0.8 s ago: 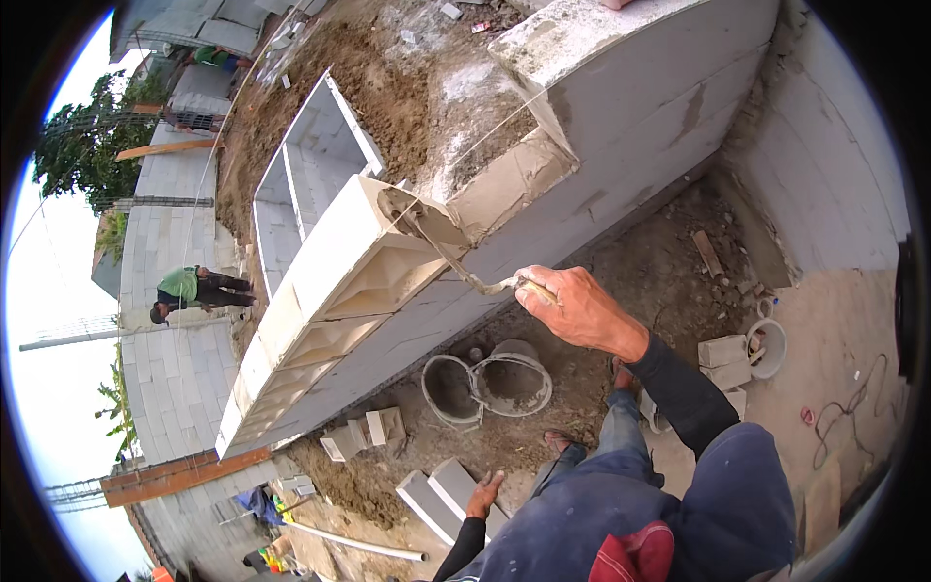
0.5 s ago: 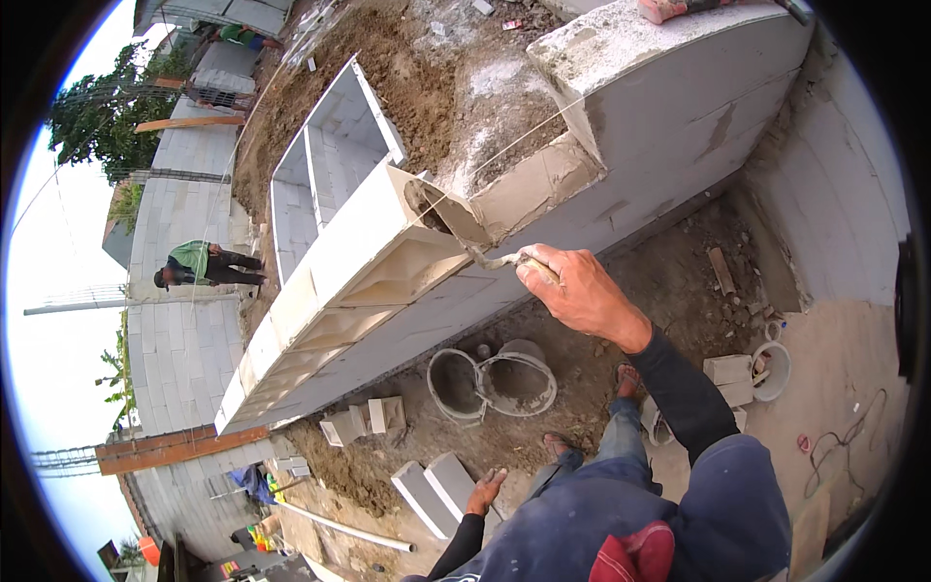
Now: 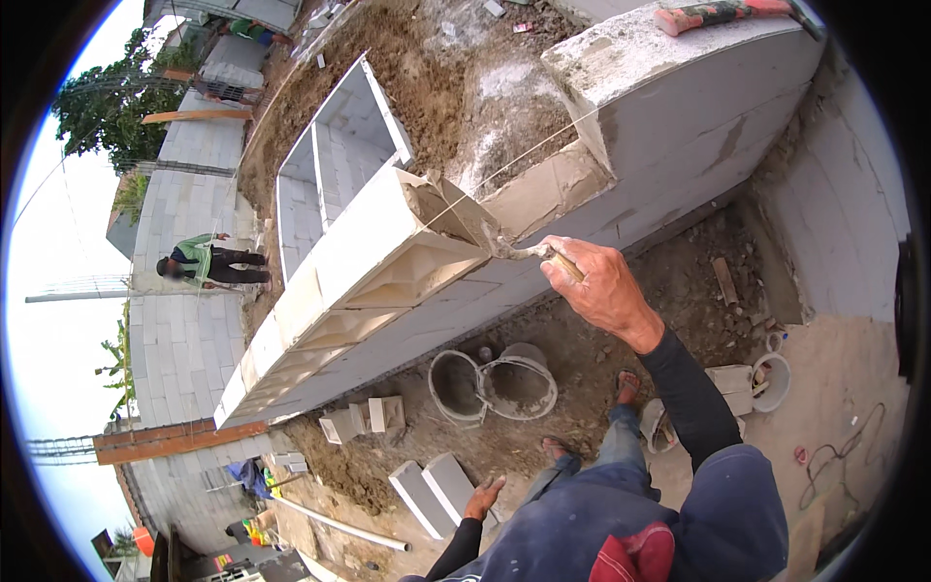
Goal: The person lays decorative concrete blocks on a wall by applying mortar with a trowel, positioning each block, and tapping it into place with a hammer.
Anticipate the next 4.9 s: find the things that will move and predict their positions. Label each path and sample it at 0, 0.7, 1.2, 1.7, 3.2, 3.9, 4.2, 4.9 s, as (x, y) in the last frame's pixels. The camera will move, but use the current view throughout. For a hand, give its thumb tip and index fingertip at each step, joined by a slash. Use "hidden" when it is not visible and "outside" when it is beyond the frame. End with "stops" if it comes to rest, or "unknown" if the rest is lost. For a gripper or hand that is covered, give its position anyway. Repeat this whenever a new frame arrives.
trowel with wooden handle: (503, 246) (538, 275) (529, 245) (495, 264) (510, 277) (516, 266) (527, 342) (554, 411)
left hand: (504, 477)/(491, 476) (503, 476)/(491, 475) (503, 479)/(492, 480) (506, 481)/(493, 481) (505, 486)/(494, 485) (519, 485)/(508, 487) (534, 498)/(529, 500) (505, 523)/(511, 525)
right hand: (550, 269)/(553, 243) (563, 291)/(567, 297) (549, 245)/(548, 264) (533, 279)/(531, 264) (537, 286)/(548, 298) (535, 291)/(537, 282) (553, 368)/(558, 349) (561, 431)/(577, 425)

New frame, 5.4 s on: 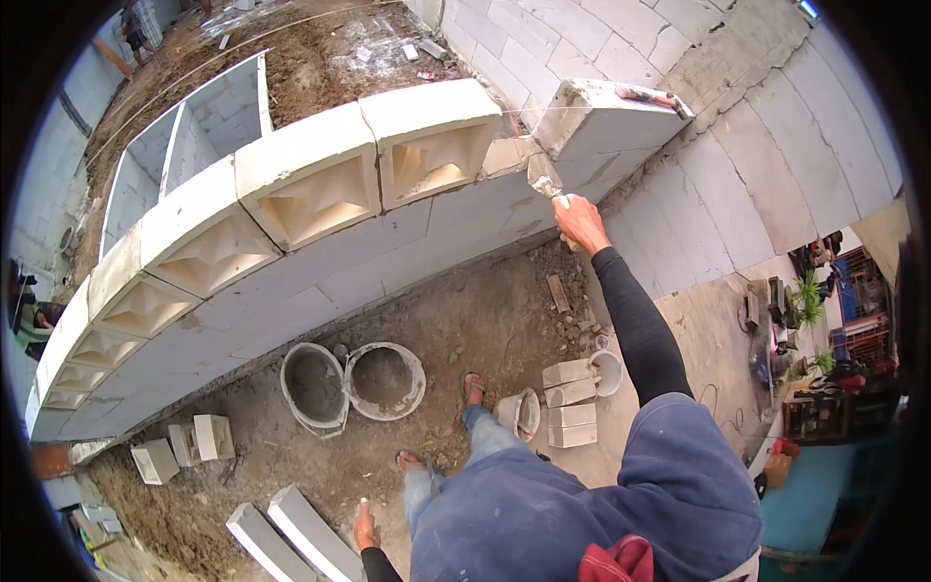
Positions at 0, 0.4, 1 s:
trowel with wooden handle: (550, 185) (510, 186) (429, 390)
left hand: (365, 502)/(362, 504) (383, 496)/(380, 503) (390, 545)/(384, 548)
right hand: (558, 201)/(565, 211) (531, 200)/(539, 205) (445, 399)/(457, 399)

